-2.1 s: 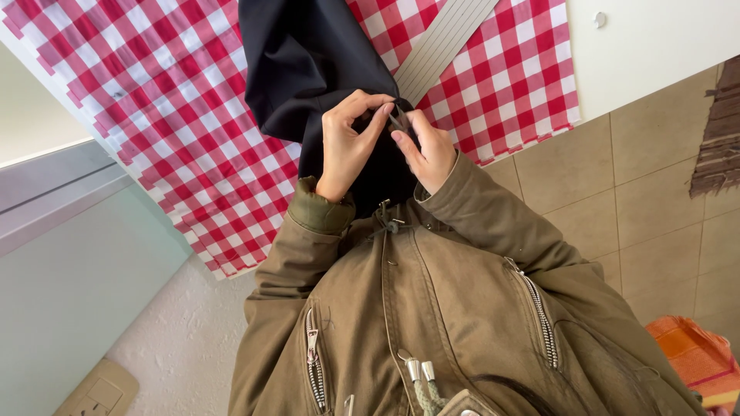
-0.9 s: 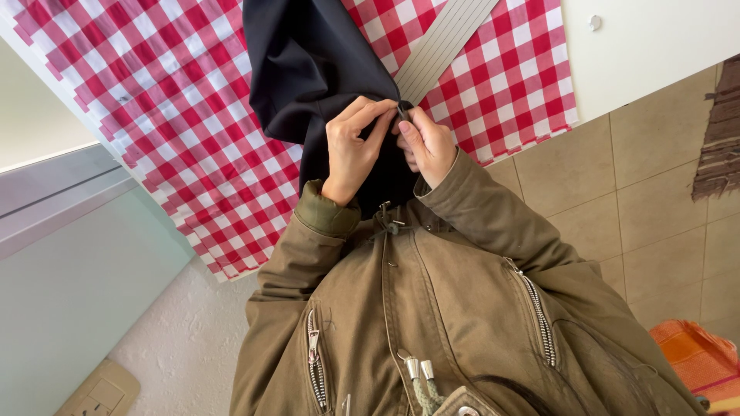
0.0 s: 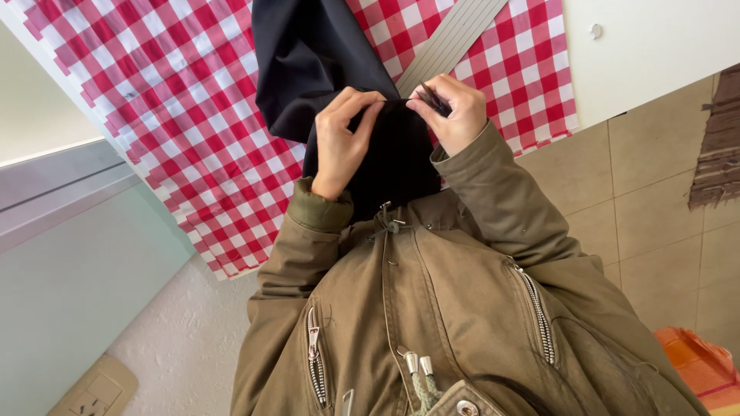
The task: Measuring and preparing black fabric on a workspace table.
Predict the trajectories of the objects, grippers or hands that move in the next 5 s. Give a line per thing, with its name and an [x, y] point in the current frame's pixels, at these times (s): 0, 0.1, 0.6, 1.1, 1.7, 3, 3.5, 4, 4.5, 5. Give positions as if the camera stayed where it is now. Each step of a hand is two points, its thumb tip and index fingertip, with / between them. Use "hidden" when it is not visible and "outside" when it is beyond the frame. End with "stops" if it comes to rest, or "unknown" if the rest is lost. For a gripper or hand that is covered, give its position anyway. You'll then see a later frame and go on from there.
blue thread snips: [435, 101] [435, 102] [417, 122] [401, 120] [406, 113] [403, 115] [407, 111] [422, 97] [424, 98] [390, 118]
right hand: [407, 106]/[421, 103] [410, 103]/[424, 99] [407, 113]/[415, 104] [393, 130]/[395, 130] [401, 121]/[395, 132] [399, 123]/[398, 137] [407, 118]/[403, 135] [397, 98]/[408, 91] [400, 99]/[407, 94] [382, 131]/[384, 130]

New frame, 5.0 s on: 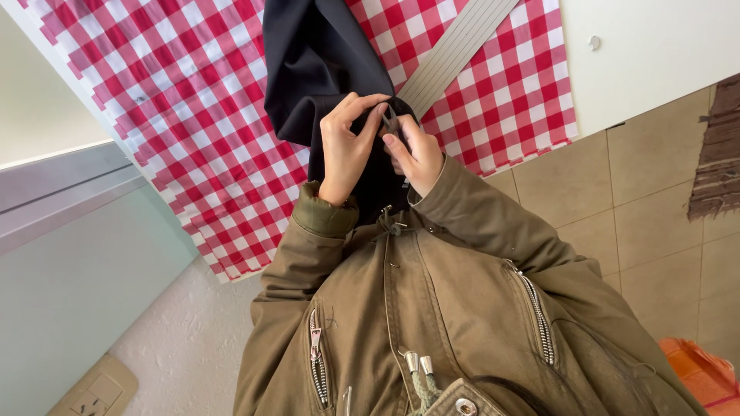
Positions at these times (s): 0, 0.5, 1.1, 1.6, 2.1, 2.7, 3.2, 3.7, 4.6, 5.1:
blue thread snips: [393, 125] [398, 121] [404, 114] [426, 95] [430, 86] [395, 114] [394, 110] [406, 106] [425, 87] [391, 111]
right hand: [385, 137]/[386, 137] [392, 129]/[386, 131] [405, 117]/[399, 133] [401, 98]/[409, 93] [401, 100]/[406, 93] [390, 124]/[387, 133] [391, 121]/[387, 131] [402, 109]/[398, 127] [400, 87]/[409, 86] [385, 123]/[381, 125]

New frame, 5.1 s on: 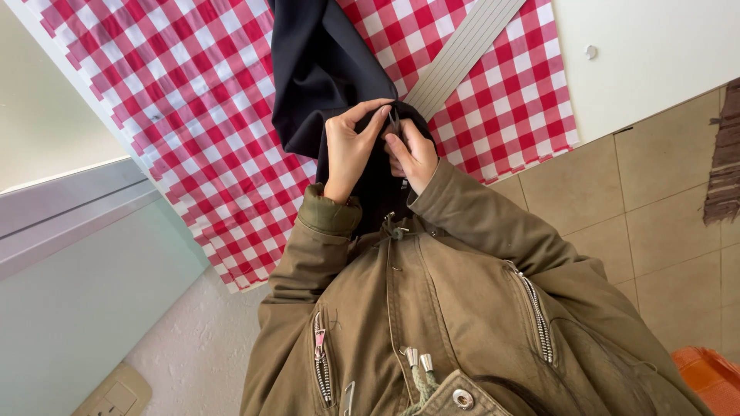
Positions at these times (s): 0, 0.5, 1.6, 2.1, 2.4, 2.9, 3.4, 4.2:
black fabric garment: [341, 90] [340, 88] [341, 86] [341, 86] [341, 87] [341, 86] [343, 82] [328, 25]
blue thread snips: [395, 126] [397, 121] [399, 119] [400, 117] [402, 116] [424, 125] [438, 100] [490, 86]
left hand: [388, 109]/[389, 100] [386, 110]/[390, 99] [388, 111]/[390, 100] [388, 111]/[390, 100] [389, 113]/[390, 100] [387, 112]/[387, 101] [378, 96]/[377, 94] [381, 100]/[380, 95]
right hand: [389, 137]/[386, 140] [390, 130]/[385, 135] [394, 128]/[389, 133] [396, 123]/[393, 137] [397, 123]/[394, 136] [401, 122]/[407, 127] [413, 97]/[418, 96] [457, 73]/[466, 77]

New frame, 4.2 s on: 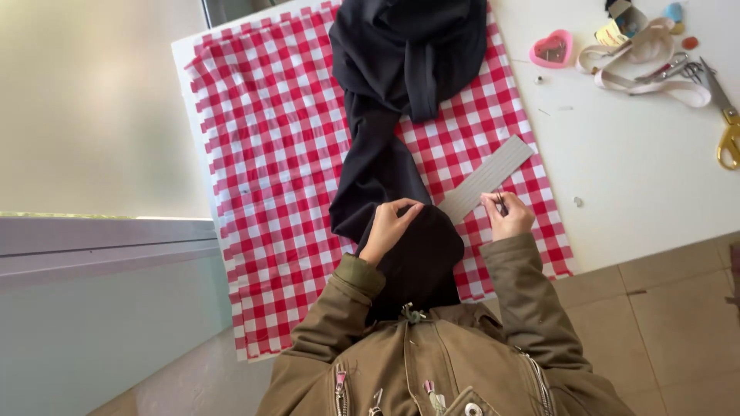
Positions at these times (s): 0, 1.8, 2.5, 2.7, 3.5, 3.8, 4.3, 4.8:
black fabric garment: [387, 156] [409, 234] [409, 234] [409, 234] [409, 234] [409, 234] [403, 248] [403, 249]
blue thread snips: [501, 205] outside [458, 198] [465, 197] [614, 169] [607, 186] stops
grey lined ruler: [483, 180] [483, 180] [483, 180] [483, 180] [483, 180] [483, 180] [491, 177] [533, 146]
loose black thread: hidden hidden [511, 163] [512, 164] outside hidden hidden hidden
left hand: [419, 204]/[418, 202] [484, 191]/[486, 194] [519, 149]/[507, 155] [513, 152]/[498, 156] outside [302, 409]/[288, 390] [348, 306]/[341, 302] [357, 320]/[353, 330]
right hand: [476, 198]/[484, 202] outside [444, 199]/[449, 200] [454, 197]/[452, 201] [617, 169]/[622, 160] [523, 177]/[506, 162] [496, 181]/[494, 166] [570, 141]/[562, 133]

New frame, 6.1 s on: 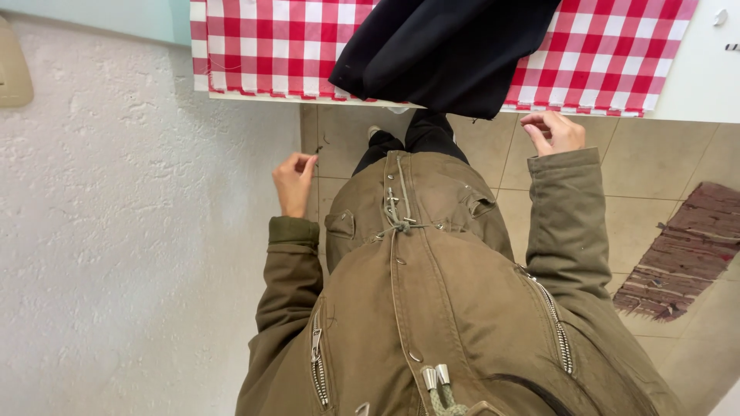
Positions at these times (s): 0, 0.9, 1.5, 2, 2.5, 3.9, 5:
black fabric garment: [449, 49] [470, 30] outside outside outside outside outside
left hand: [316, 156]/[313, 159] [405, 55]/[382, 3] outside unknown
right hand: [526, 125]/[526, 117] [495, 83]/[522, 62] outside outside [605, 40]/[621, 23] [399, 76]/[378, 40] [298, 46]/[273, 5]

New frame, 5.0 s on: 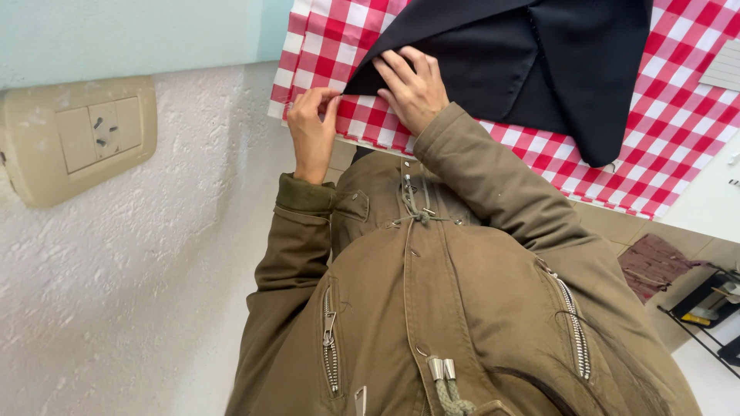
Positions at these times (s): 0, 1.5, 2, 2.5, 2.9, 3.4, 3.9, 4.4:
black fabric garment: [520, 64] [529, 53] [530, 53] [533, 50] [547, 41] [566, 44] [606, 16] outside
left hand: [337, 98]/[334, 90] [353, 54]/[360, 44] [429, 63]/[427, 33] [436, 63]/[432, 41] [484, 65]/[497, 41] [507, 53]/[537, 30] [536, 57]/[566, 57] [616, 117]/[644, 108]
right hand: [383, 97]/[375, 60] [460, 37]/[446, 25] [457, 43]/[444, 43] [448, 49]/[443, 44] [539, 66]/[544, 57] [613, 109]/[625, 103] [685, 207]/[702, 201] outside

